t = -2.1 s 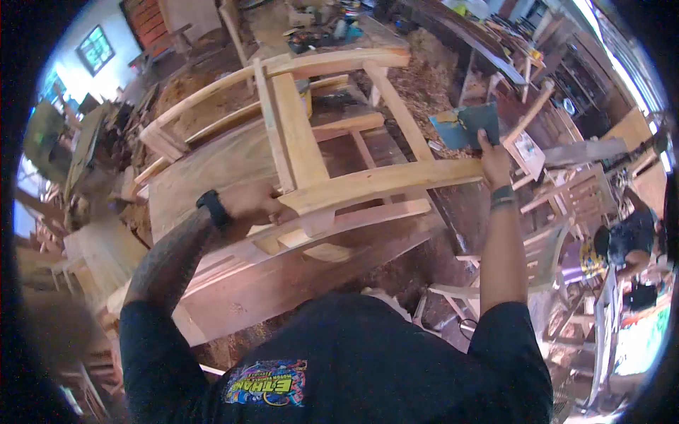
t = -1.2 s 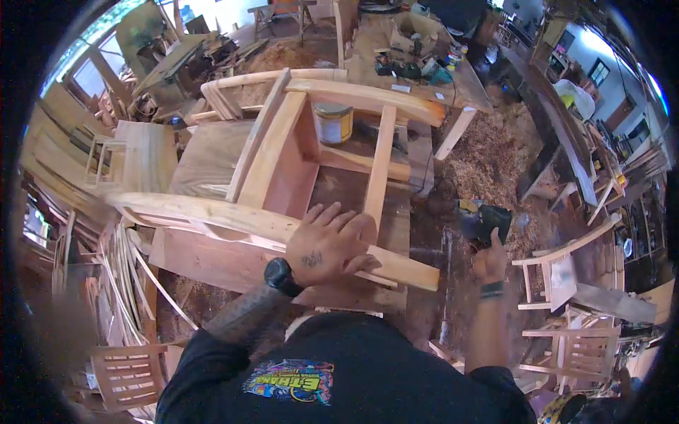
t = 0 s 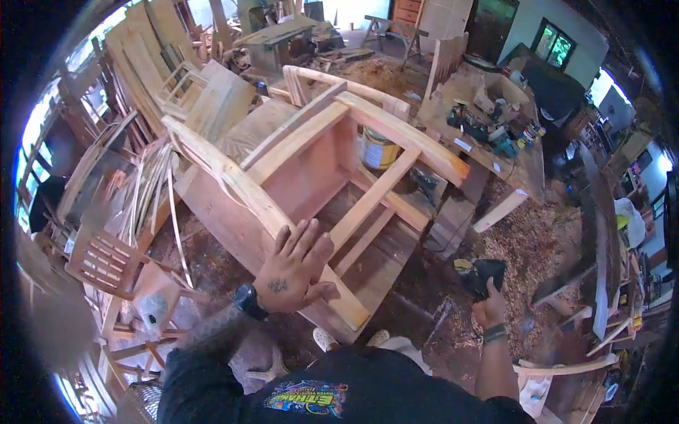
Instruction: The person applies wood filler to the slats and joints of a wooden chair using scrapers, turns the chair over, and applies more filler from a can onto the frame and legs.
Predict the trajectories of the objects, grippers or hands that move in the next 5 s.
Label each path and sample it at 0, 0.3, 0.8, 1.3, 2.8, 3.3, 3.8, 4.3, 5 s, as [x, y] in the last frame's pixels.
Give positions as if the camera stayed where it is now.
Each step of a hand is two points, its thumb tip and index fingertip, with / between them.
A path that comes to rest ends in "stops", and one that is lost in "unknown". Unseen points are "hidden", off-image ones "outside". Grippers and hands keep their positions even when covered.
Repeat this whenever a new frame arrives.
wooden chair with slatted back: [308, 170] [308, 170] [308, 170] [318, 161] stops
dark scraper with filler blob: [467, 275] [462, 260] [480, 261] [491, 248] [451, 127] [436, 117] [431, 114] [430, 119] [403, 133]
blue steel scraper: [489, 276] [485, 256] [496, 250] [507, 236] [470, 114] [443, 110] [456, 99] [457, 95] [420, 107]
left hand: [332, 287]/[322, 237] [365, 319]/[350, 268] [418, 321]/[394, 297] [312, 147]/[287, 150] [458, 98]/[446, 108] [439, 108]/[435, 110] [440, 122]/[427, 117] [431, 114]/[419, 111] [395, 126]/[391, 128]
right hand: [488, 283]/[483, 281] [487, 262]/[480, 263] [499, 256]/[493, 255] [512, 238]/[504, 246] [474, 120]/[463, 117] [450, 118]/[441, 120] [462, 100]/[452, 95] [468, 99]/[461, 95] [429, 98]/[422, 104]

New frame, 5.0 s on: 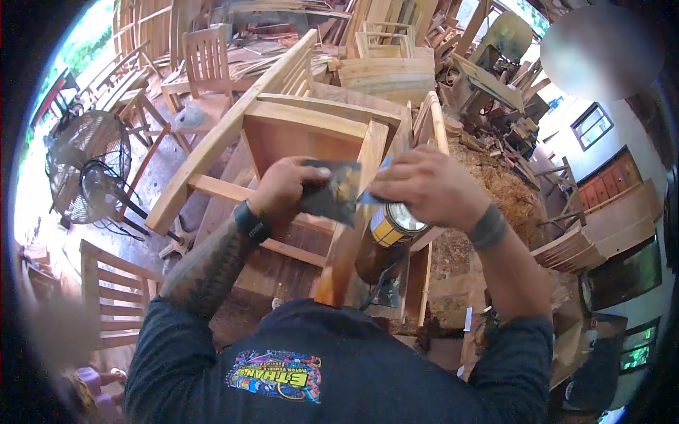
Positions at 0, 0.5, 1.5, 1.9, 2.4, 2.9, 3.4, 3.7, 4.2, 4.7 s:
dark scraper with filler blob: [332, 191] [275, 157] [271, 162] [271, 159] [271, 159] [273, 156] [273, 157] [254, 156] [252, 290] [291, 311]
blue steel scraper: [373, 189] [373, 109] [371, 124] [365, 96] [385, 108] [383, 95] [416, 121] [439, 216] [374, 280] [312, 295]
left hand: [325, 173]/[331, 174] [267, 145]/[273, 144] [265, 153]/[274, 152] [261, 147]/[267, 144] [263, 150]/[265, 143] [264, 149]/[266, 143] [263, 149]/[265, 142] [237, 152]/[237, 142] [235, 289]/[242, 285] [278, 314]/[282, 310]
right hand: [404, 197]/[379, 188] [388, 111]/[379, 102] [378, 133]/[369, 118] [383, 94]/[364, 95] [406, 103]/[384, 106] [403, 86]/[381, 95] [435, 110]/[414, 119] [447, 220]/[439, 207] [381, 269]/[374, 270] [311, 308]/[307, 300]

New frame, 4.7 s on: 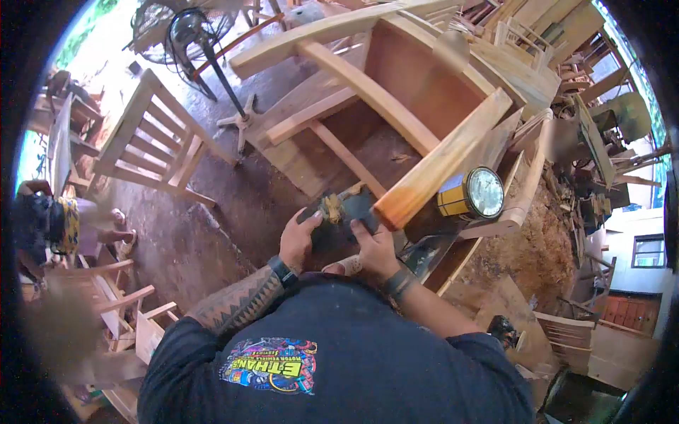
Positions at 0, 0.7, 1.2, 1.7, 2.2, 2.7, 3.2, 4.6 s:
dark scraper with filler blob: [329, 217] [255, 228] [323, 278] [309, 268] [289, 279] [283, 280] [262, 284] [389, 283]
blue steel scraper: [361, 212] [302, 259] [338, 240] [322, 237] [302, 245] [281, 249] [265, 252] [410, 239]
round metal can lid: [485, 192] [485, 192] [485, 192] [483, 191] [478, 186] [383, 194] stops
left hand: [314, 213]/[320, 212] [243, 219]/[255, 206] [314, 274]/[328, 260] [301, 266]/[309, 246] [282, 277]/[293, 258] [275, 278]/[282, 263] [253, 281]/[261, 265] [385, 283]/[390, 281]
right hand: [352, 224]/[351, 214] [306, 258]/[309, 251] [345, 247]/[330, 245] [469, 188]/[489, 166] [462, 192]/[479, 163] [484, 182]/[482, 168] [460, 189]/[476, 178] [393, 254]/[401, 233]

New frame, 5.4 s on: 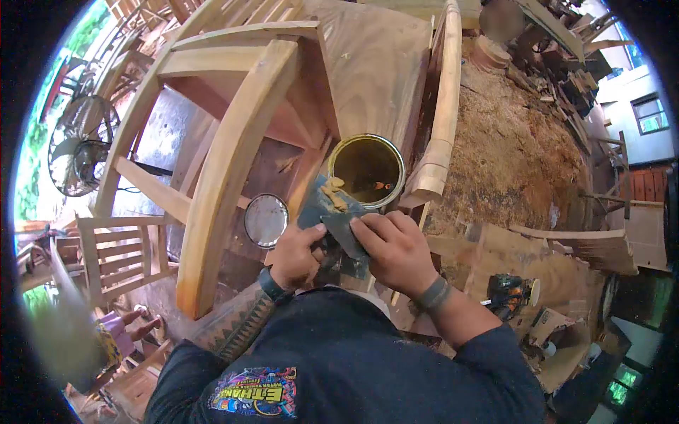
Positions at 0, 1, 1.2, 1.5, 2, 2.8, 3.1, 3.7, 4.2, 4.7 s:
dark scraper with filler blob: [318, 220] [323, 230] [303, 233] [315, 218] [326, 243] [311, 245] [279, 262] [224, 278] [184, 284] [193, 257]
blue steel scraper: [344, 217] [360, 152] [375, 148] [377, 169] [372, 208] [319, 203] [294, 239] [228, 262] [190, 275] hidden
round metal can lid: [266, 219] [266, 219] [266, 219] [266, 219] [266, 219] [266, 219] [266, 219] [266, 219] [210, 205] [207, 189]
left hand: [318, 233]/[325, 223] [306, 238]/[307, 231] [292, 235]/[299, 238] [300, 224]/[306, 214] [328, 256]/[336, 239] [300, 245]/[305, 231] [266, 251]/[276, 238] [213, 280]/[216, 272] [176, 281]/[179, 275] [185, 257]/[188, 250]
right hand: [374, 247]/[359, 224] [362, 151]/[361, 146] [375, 151]/[372, 140] [376, 170]/[358, 163] [360, 188]/[356, 186] [335, 211]/[339, 204] [294, 247]/[297, 229] [288, 214]/[291, 200] [223, 190]/[224, 183] [227, 215]/[223, 204]

